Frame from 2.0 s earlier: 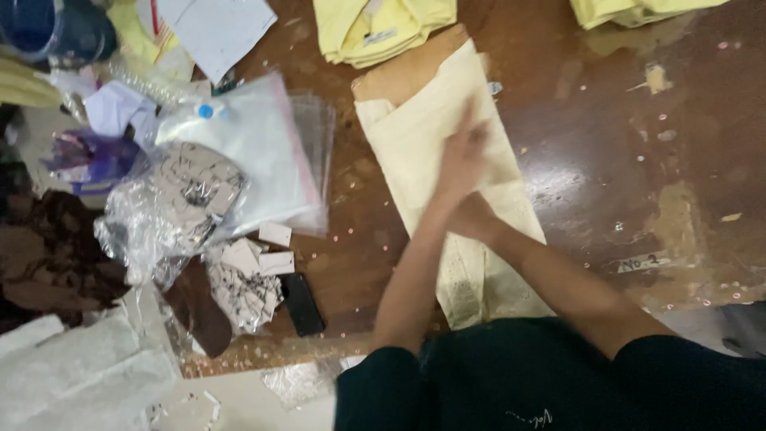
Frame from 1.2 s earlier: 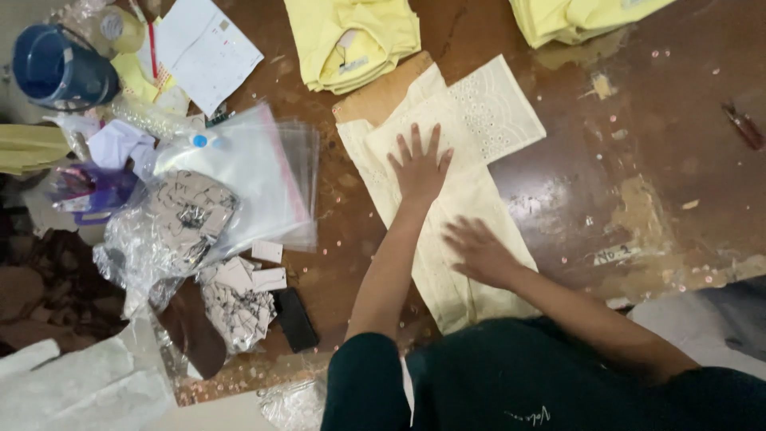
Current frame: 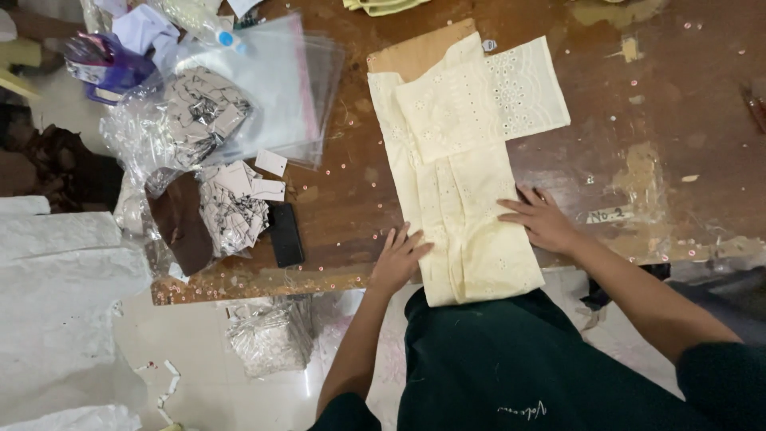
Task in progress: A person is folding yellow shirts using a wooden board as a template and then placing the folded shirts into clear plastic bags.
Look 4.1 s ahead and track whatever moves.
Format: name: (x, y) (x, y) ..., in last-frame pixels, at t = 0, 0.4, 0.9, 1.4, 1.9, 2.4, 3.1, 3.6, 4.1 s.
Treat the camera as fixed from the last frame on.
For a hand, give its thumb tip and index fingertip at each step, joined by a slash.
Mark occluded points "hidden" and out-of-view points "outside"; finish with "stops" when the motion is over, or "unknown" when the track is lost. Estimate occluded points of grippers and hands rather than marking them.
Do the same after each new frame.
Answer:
cream embroidered shirt: (455, 174) (449, 125) (435, 103) (436, 113) (450, 180) (456, 178) (461, 186) (469, 183) (468, 182)
wooden folding board: (418, 53) (418, 53) (422, 51) (422, 48) (482, 243) (486, 240) (491, 247) (500, 244) (569, 289)
left hand: (416, 260)/(431, 246) (388, 161)/(395, 156) (380, 129)/(384, 134) (378, 134)/(366, 129) (404, 224)/(400, 207) (423, 221)/(417, 217) (423, 228)/(422, 231) (471, 168)/(473, 146) (466, 168)/(468, 144)
right hand: (512, 228)/(500, 219) (493, 132)/(492, 135) (482, 91)/(491, 90) (477, 101)/(488, 89) (493, 191)/(480, 175) (516, 189)/(529, 178) (531, 212)/(548, 193) (498, 247)/(494, 253) (626, 325)/(618, 333)

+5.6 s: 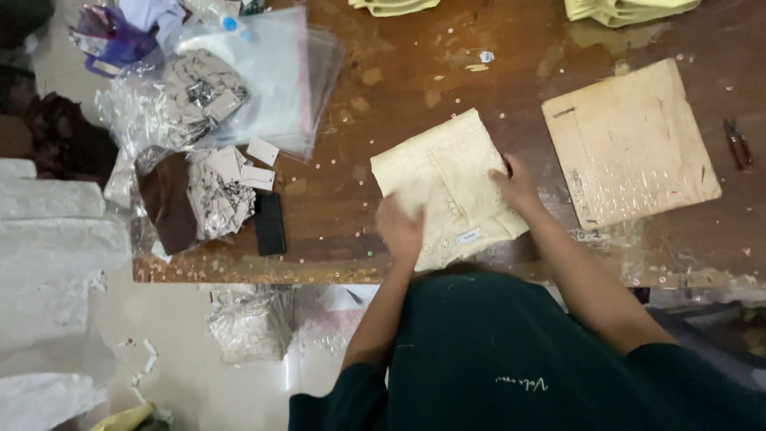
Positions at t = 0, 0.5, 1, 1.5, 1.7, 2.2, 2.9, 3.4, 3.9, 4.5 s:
cream embroidered shirt: (448, 189) (442, 217) (424, 191) (386, 164) (376, 159) (376, 161) (488, 231) (546, 262) (486, 270) (466, 241)
clear plastic bag: hidden hidden hidden hidden (244, 74) (246, 74) (386, 174) (398, 181) (421, 178) (436, 194)
left hand: (424, 207)/(402, 194) (412, 240)/(395, 227) (427, 241)/(430, 213) (320, 146)/(321, 136) (299, 127)/(293, 119) (286, 99)/(288, 104) (423, 226)/(421, 226) (461, 240)/(464, 216) (450, 214)/(469, 209) (481, 255)/(497, 239)
right hand: (491, 166)/(505, 152) (478, 224)/(498, 201) (410, 197)/(430, 196) (376, 163)/(390, 163) (366, 158)/(383, 159) (366, 160)/(384, 162) (481, 231)/(491, 238) (542, 263)/(552, 261) (485, 286)/(486, 272) (474, 249)/(483, 246)

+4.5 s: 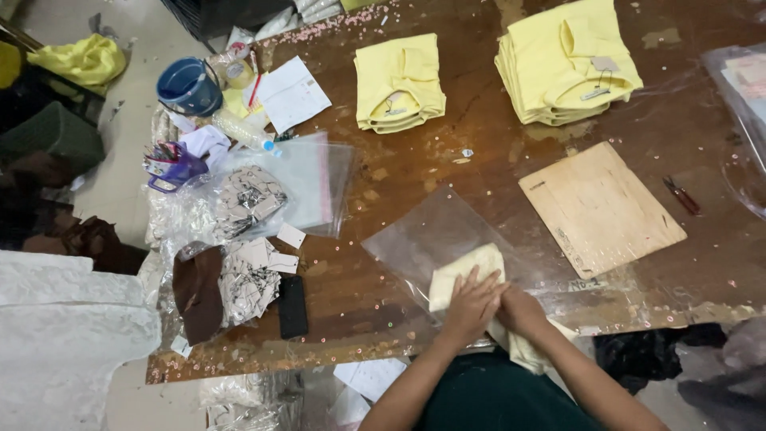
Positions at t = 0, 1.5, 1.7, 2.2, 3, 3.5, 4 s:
cream embroidered shirt: (485, 299) (471, 263) (474, 270) (473, 275) (479, 254) (471, 231) (474, 239)
clear plastic bag: (452, 254) (470, 265) (474, 272) (476, 275) (479, 257) (472, 238) (475, 245)
left hand: (503, 302)/(513, 288) (483, 301)/(483, 281) (467, 289)/(460, 267) (449, 304)/(413, 294) (466, 322)/(442, 291) (428, 309)/(429, 281) (437, 319)/(437, 315)
right hand: (494, 311)/(500, 308) (447, 309)/(446, 282) (430, 321)/(443, 304) (502, 302)/(523, 275) (524, 333)/(528, 334) (541, 288)/(545, 287) (457, 327)/(453, 320)

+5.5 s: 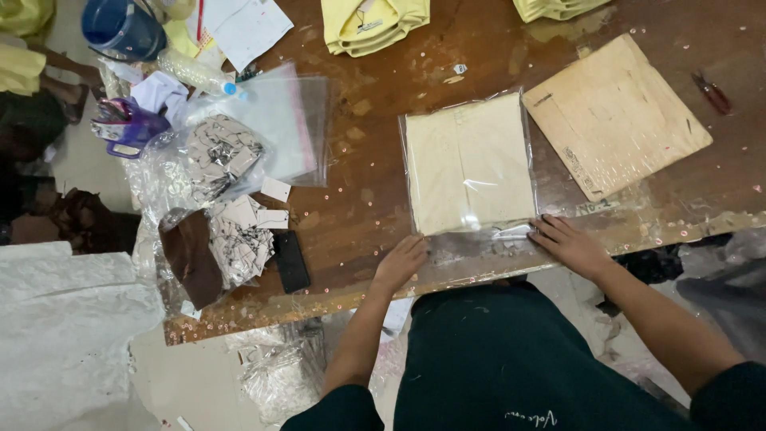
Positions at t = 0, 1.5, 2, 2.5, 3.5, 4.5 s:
cream embroidered shirt: (469, 165) (475, 173) (474, 171) (473, 174) (475, 183) (455, 171)
left hand: (414, 261)/(423, 254) (462, 262)/(470, 243) (463, 264)/(473, 240) (407, 269)/(419, 250) (418, 240)/(417, 241) (510, 224)/(513, 218)
right hand: (547, 247)/(531, 237) (491, 286)/(481, 258) (508, 281)/(506, 265) (558, 258)/(537, 249) (546, 226)/(550, 227) (454, 256)/(459, 242)

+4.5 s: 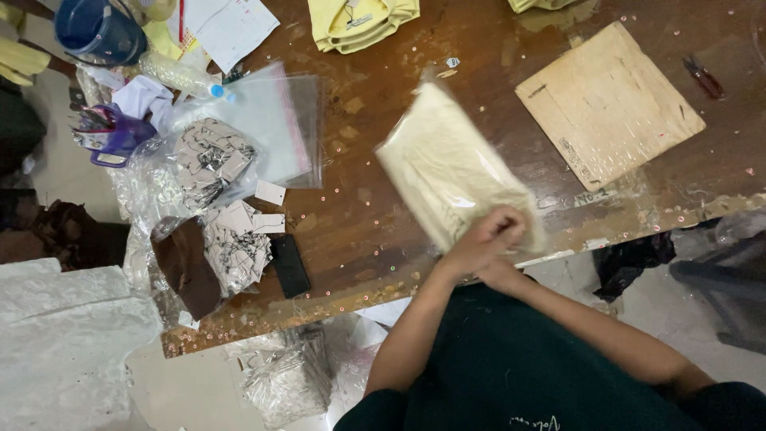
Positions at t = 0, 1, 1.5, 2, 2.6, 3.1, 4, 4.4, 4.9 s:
cream embroidered shirt: (455, 174) (418, 198) (402, 202) (379, 180) outside stops
clear plastic bag: (455, 174) (422, 199) (408, 202) (383, 181) outside stops
left hand: (517, 229)/(519, 222) (420, 232)/(417, 212) (401, 253)/(395, 229) (378, 242)/(372, 215) (373, 245)/(372, 228) (447, 269)/(450, 239) outside outside outside
right hand: (459, 260)/(463, 246) (433, 228)/(431, 206) (408, 197)/(427, 175) (353, 148)/(362, 143) (322, 156)/(322, 144) (427, 252)/(427, 239) outside outside outside

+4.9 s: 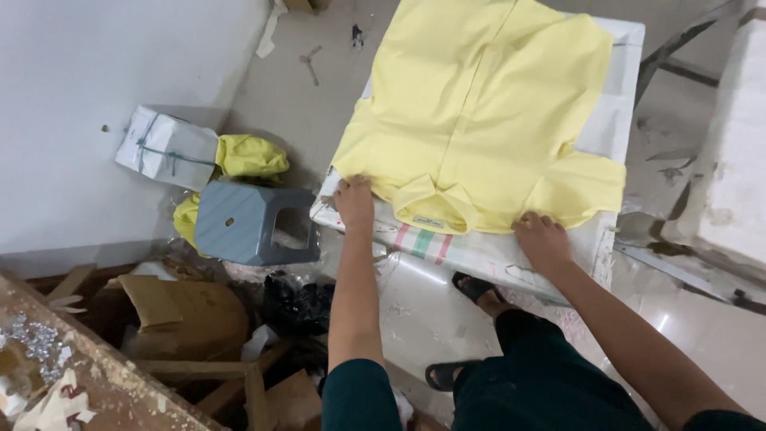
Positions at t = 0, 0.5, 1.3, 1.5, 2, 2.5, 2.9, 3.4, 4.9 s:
yellow long-sleeved shirt: (481, 117) (415, 183) (412, 351) (428, 326) outside outside outside outside outside
left hand: (366, 194)/(369, 186) (248, 309)/(254, 304) outside outside outside outside outside outside outside
right hand: (520, 236)/(517, 228) (432, 325)/(435, 311) (380, 386)/(379, 370) (373, 385)/(383, 369) outside outside outside outside outside

